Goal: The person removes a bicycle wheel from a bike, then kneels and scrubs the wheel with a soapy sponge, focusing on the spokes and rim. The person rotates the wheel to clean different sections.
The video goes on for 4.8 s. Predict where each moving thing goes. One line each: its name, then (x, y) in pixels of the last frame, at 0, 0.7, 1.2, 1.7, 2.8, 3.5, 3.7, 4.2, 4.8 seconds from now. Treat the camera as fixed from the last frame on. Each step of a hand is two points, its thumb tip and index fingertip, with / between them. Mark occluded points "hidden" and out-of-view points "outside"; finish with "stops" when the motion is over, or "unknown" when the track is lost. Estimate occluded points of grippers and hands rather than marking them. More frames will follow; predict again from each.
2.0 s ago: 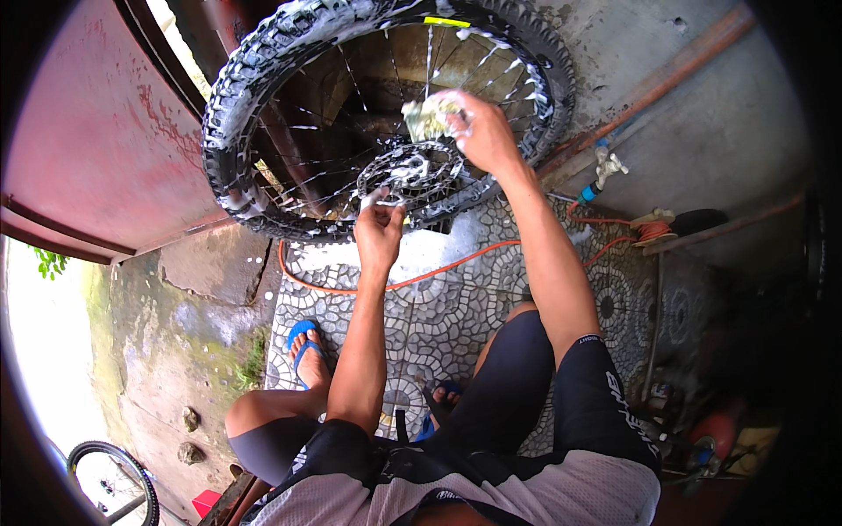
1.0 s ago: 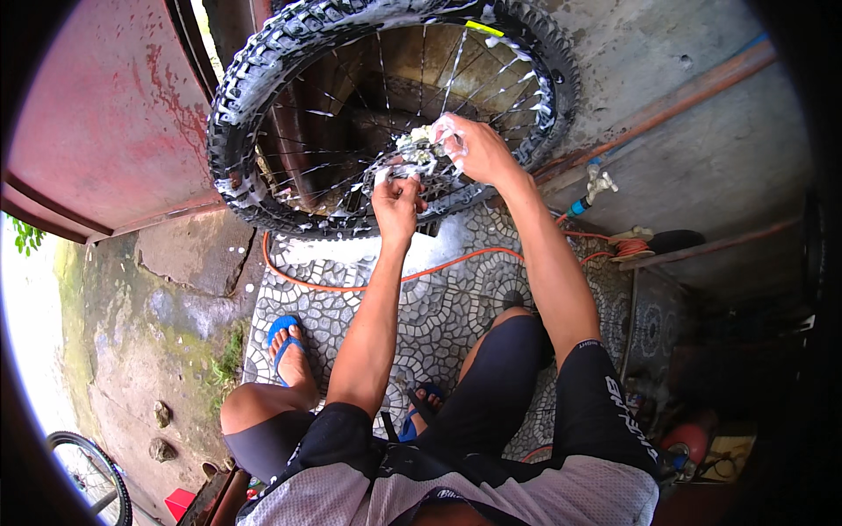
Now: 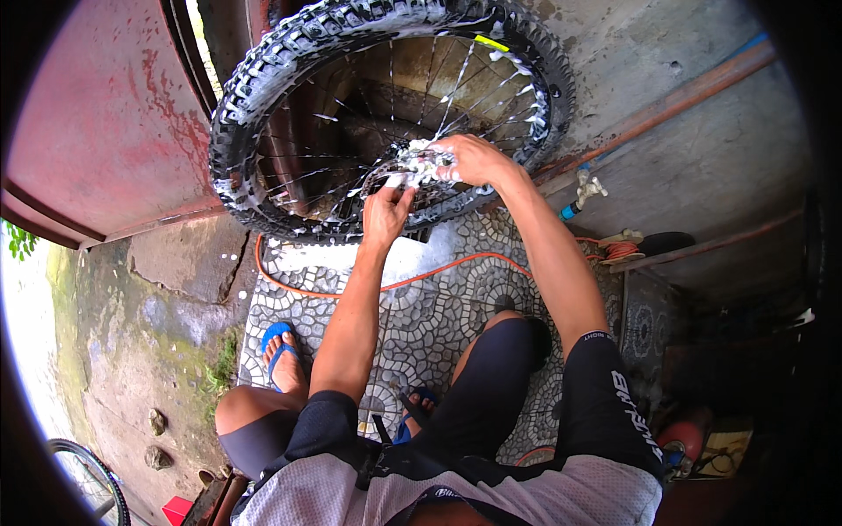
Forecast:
soapy black bicycle wheel: (392, 118) (393, 119) (392, 121) (380, 121) (364, 119) (376, 112) (376, 111) (376, 109) (381, 115)
soapy yellow sponge: (424, 156) (424, 160) (424, 160) (414, 162) (399, 160) (416, 161) (417, 160) (420, 157) (419, 153)
left hand: (413, 187)/(404, 196) (411, 187)/(398, 199) (424, 186)/(417, 182) (401, 186)/(402, 185) (334, 16)/(282, 0) (372, 13)/outside (376, 8)/outside (376, 9)/outside (376, 7)/outside
right hand: (436, 174)/(428, 152) (434, 178)/(428, 160) (435, 179)/(422, 158) (426, 185)/(418, 170) (402, 178)/(407, 162) (418, 190)/(420, 165) (419, 187)/(421, 170) (415, 188)/(415, 165) (413, 174)/(433, 154)

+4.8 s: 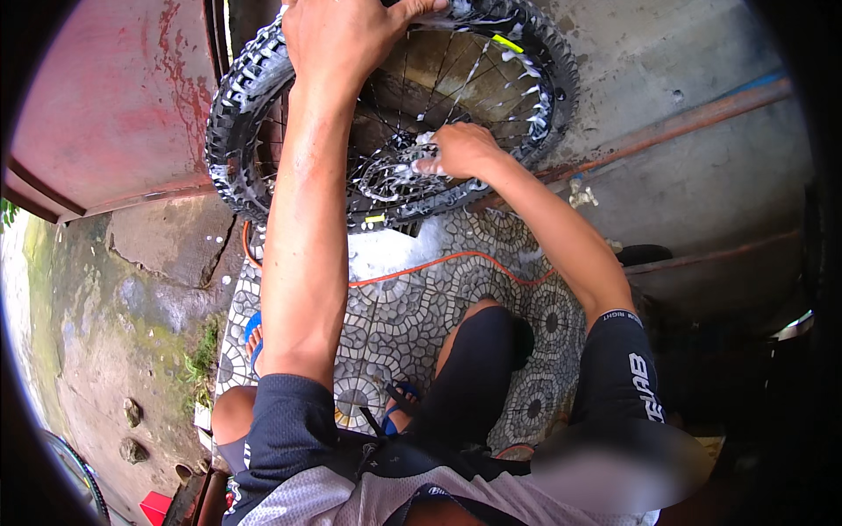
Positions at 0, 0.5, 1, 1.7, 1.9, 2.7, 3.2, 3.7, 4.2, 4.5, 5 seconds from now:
soapy black bicycle wheel: (393, 105) (398, 111) (396, 111) (422, 107) (416, 106) stops
soapy yellow sponge: (426, 147) (417, 151) (551, 156) (515, 172) (490, 131) (431, 154) (436, 147) (424, 145) (428, 153) (432, 149) (415, 145)
left hand: outside outside (236, 146)/(194, 128) (459, 43)/outside (450, 36)/outside (460, 39)/outside (461, 39)/outside unknown
right hand: (419, 168)/(439, 150) (404, 172)/(438, 156) (544, 172)/(552, 169) (522, 188)/(529, 170) (498, 143)/(496, 131) (419, 174)/(442, 154) (425, 158)/(420, 158) (407, 164)/(424, 133) (412, 178)/(408, 115) (428, 164)/(411, 134) (394, 187)/(417, 143)

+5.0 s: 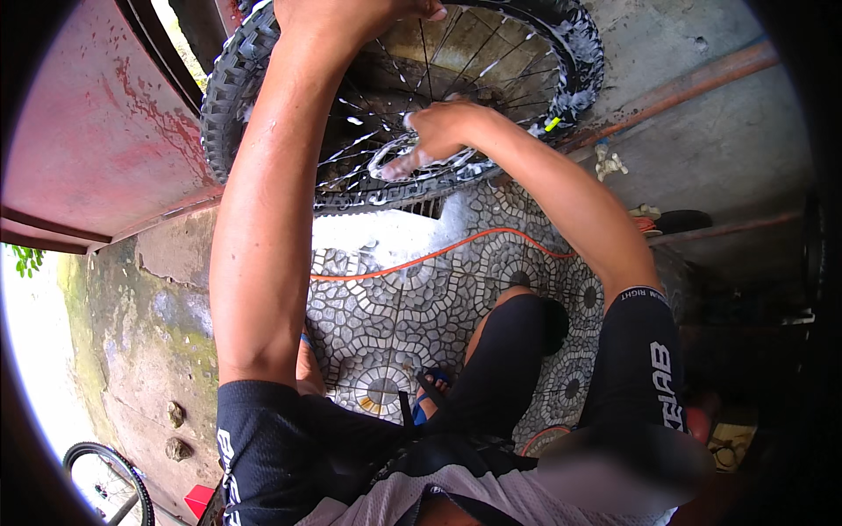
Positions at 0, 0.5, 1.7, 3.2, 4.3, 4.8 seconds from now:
soapy black bicycle wheel: (401, 91) (402, 91) (402, 92) (421, 92) hidden (402, 90)
soapy yellow sponge: (410, 129) (427, 123) (438, 130) (457, 114) (440, 112) (444, 117)
right hand: (390, 178)/(417, 125) (408, 136)/(400, 127) (448, 143)/(436, 125) (465, 128)/(469, 121) (441, 121)/(427, 107) (450, 139)/(444, 114)

